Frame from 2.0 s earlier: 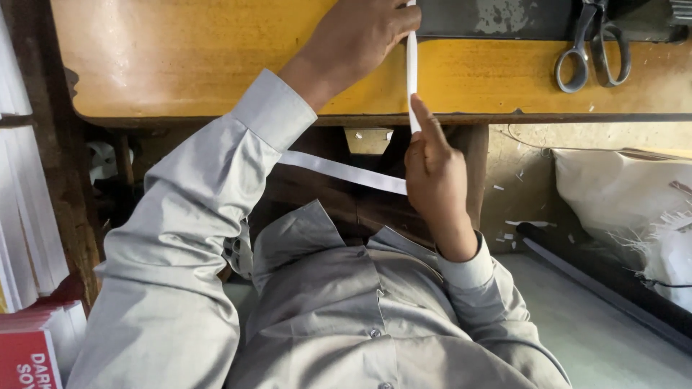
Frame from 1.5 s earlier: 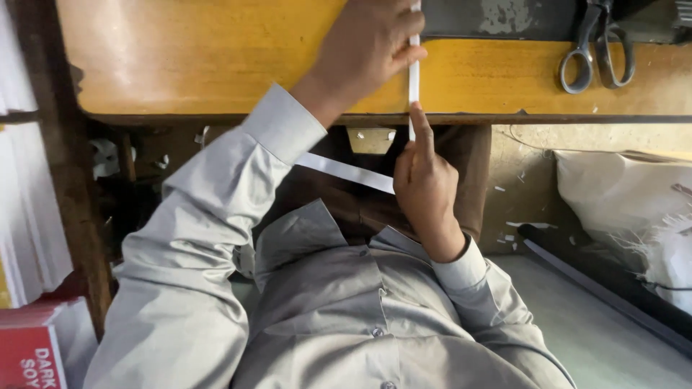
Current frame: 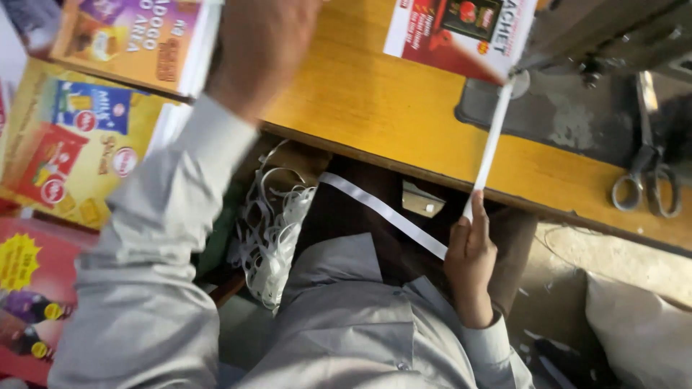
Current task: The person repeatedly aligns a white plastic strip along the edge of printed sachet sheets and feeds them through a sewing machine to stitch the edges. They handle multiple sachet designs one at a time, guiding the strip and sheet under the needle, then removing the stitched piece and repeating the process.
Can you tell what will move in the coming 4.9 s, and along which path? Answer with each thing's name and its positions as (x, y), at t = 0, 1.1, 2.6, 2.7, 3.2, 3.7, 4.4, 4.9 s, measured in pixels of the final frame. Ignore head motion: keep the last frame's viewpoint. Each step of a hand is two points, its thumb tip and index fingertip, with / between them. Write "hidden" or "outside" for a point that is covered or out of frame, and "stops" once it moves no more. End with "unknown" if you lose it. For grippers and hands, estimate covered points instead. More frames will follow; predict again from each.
white plastic strip: (482, 175) (488, 181) (483, 179) (483, 178) (486, 165) (486, 168) (494, 139) (497, 120)
blue and yellow Zesta sheet: hidden (454, 154) (463, 135) (464, 129) (470, 110) (476, 95) (466, 75) (454, 57)
right hand: (467, 222)/(479, 195) (481, 224)/(489, 197) (469, 224)/(481, 195) (472, 222)/(483, 193) (474, 205)/(486, 177) (483, 184)/(492, 160) (497, 150)/(497, 126) (503, 128)/(503, 106)

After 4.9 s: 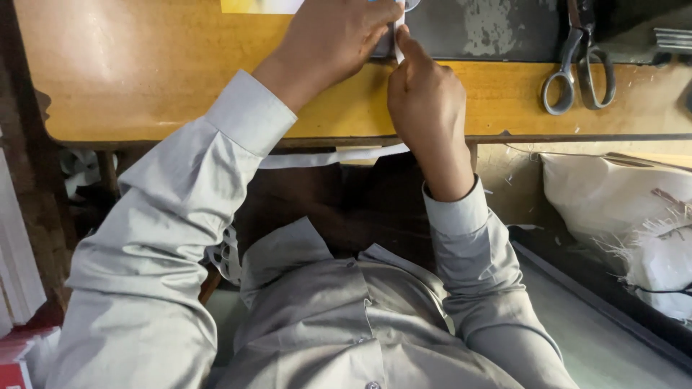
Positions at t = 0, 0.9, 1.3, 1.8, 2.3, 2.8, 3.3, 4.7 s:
white plastic strip: (398, 54) (409, 91) (402, 90) (399, 108) (400, 121) (394, 85) (393, 130) (405, 149)
blue and yellow Zesta sheet: (276, 5) (274, 30) hidden hidden hidden (250, 5) stops
purple and orange cocoa sheet: outside outside outside outside outside outside outside (321, 138)
left hand: (377, 24)/(383, 27) (402, 45)/(408, 42) (395, 44)/(385, 56) (415, 65)/(395, 47) unknown
right hand: (406, 65)/(400, 33) (418, 110)/(413, 67) (412, 150)/(407, 107) (402, 167)/(403, 131) (403, 182)/(405, 144) (392, 189)/(394, 152) (394, 193)/(393, 158) (416, 194)/(411, 156)

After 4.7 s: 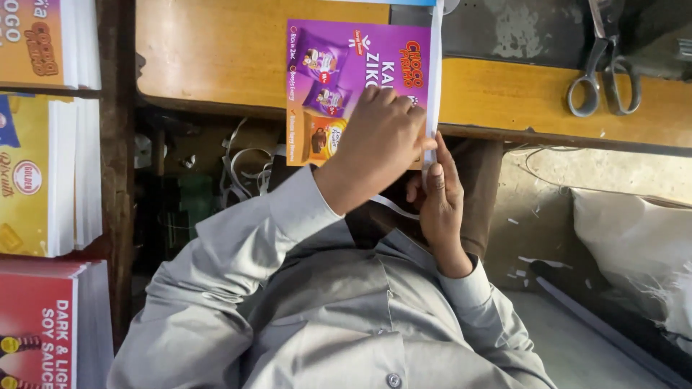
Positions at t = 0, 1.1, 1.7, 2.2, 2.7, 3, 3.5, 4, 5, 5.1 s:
white plastic strip: (431, 124) (428, 123) (428, 119) (428, 117) (428, 104) (429, 93) (427, 93) (427, 97) (426, 104) (427, 97)
purple and orange cocoa sheet: (360, 94) (357, 85) (356, 90) (357, 83) (357, 63) (358, 46) (358, 21) (355, 22) (350, 36) (350, 28)
left hand: (430, 146)/(416, 121) (426, 92)/(439, 52) (424, 85)/(435, 62) (429, 100)/(426, 72) (428, 78)/(426, 53) (429, 66)/(426, 52) (416, 76)/(422, 72) (417, 57)/(423, 56) (402, 82)/(428, 82) (404, 72)/(426, 76)
right hand: (439, 165)/(437, 134) (424, 174)/(433, 138) (426, 178)/(427, 138) (425, 174)/(425, 138) (429, 161)/(430, 122) (429, 146)/(429, 107) (431, 112)/(430, 80) (427, 125)/(434, 93) (429, 155)/(429, 121) (428, 149)/(429, 114)

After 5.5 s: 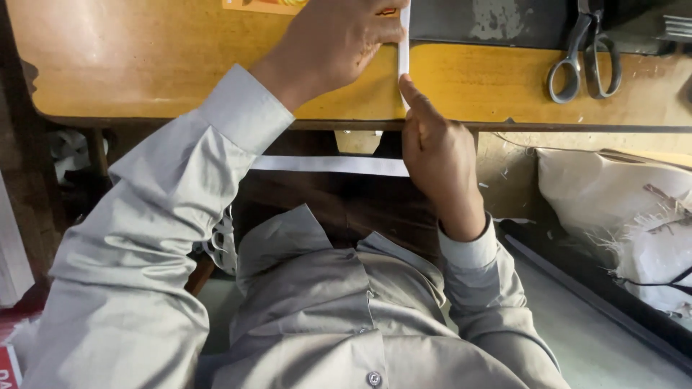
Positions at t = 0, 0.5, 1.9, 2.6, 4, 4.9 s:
white plastic strip: (403, 65) (407, 28) (408, 104) (398, 116) (419, 67) (415, 115)
purple and orange cocoa sheet: (276, 4) hidden hidden outside outside hidden
yellow biscuit sheet: hidden hidden hidden outside (325, 87) (330, 83)
left hand: (378, 36)/(391, 41) outside/(387, 8) (415, 98)/(412, 65) outside (416, 102)/(406, 96) (407, 73)/(424, 42)
right hand: (415, 114)/(405, 80) (421, 74)/(408, 43) (409, 171)/(410, 129) (406, 174)/(399, 142) (428, 173)/(410, 143) (411, 176)/(417, 139)

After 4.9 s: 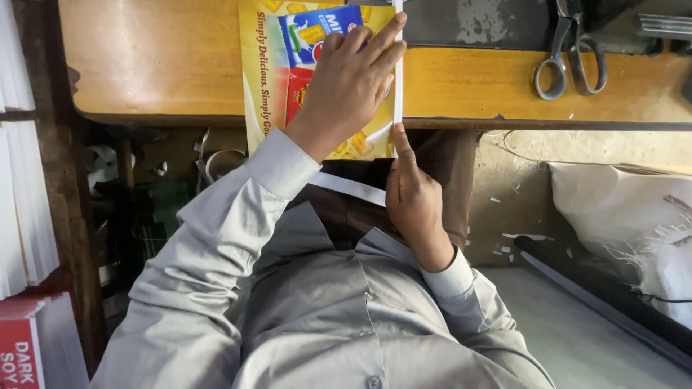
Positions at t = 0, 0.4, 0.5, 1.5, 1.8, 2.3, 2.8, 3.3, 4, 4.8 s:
white plastic strip: (398, 108) (399, 108) (399, 108) (396, 100) (394, 91) (392, 92) (393, 59) (395, 34) (397, 69) (390, 72)
yellow biscuit sheet: (319, 80) (318, 79) (318, 78) (315, 64) (313, 53) (309, 34) (296, 18) hidden hidden hidden
left hand: (389, 71)/(403, 42) (393, 62)/(397, 36) (392, 61)/(398, 36) (404, 72)/(386, 32) (402, 72)/(380, 46) (382, 69)/(383, 71) (363, 37)/(381, 39) unknown
right hand: (398, 167)/(400, 129) (400, 167)/(400, 130) (399, 166)/(401, 130) (400, 154)/(400, 117) (396, 144)/(397, 106) (400, 113)/(396, 76) (401, 72)/(393, 40) (402, 44)/(394, 11) (402, 89)/(399, 52) (398, 128)/(392, 87)

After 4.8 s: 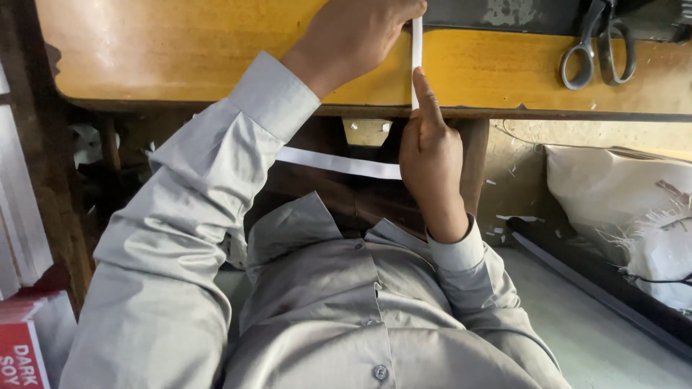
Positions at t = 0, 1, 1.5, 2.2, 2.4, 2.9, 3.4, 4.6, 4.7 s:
white plastic strip: (416, 59) (417, 83) (416, 97) (416, 76) (416, 73) (416, 72) (418, 86) (412, 89) (414, 91)
red soy sauce sheet: (16, 357) (16, 357) (16, 357) (16, 357) (16, 357) (16, 357) (16, 357) outside outside
left hand: (401, 22)/(411, 21) (429, 107)/(422, 52) (427, 118)/(419, 77) (426, 93)/(417, 51) (424, 87)/(419, 45) (425, 84)/(420, 43) (124, 193)/(55, 164) outside (44, 58)/(28, 31)
right hand: (422, 120)/(419, 76) (411, 159)/(417, 121) (410, 162)/(415, 126) (416, 154)/(418, 113) (417, 153)/(418, 111) (417, 148)/(419, 110) (420, 142)/(425, 111) (406, 153)/(417, 113) (403, 154)/(406, 132)

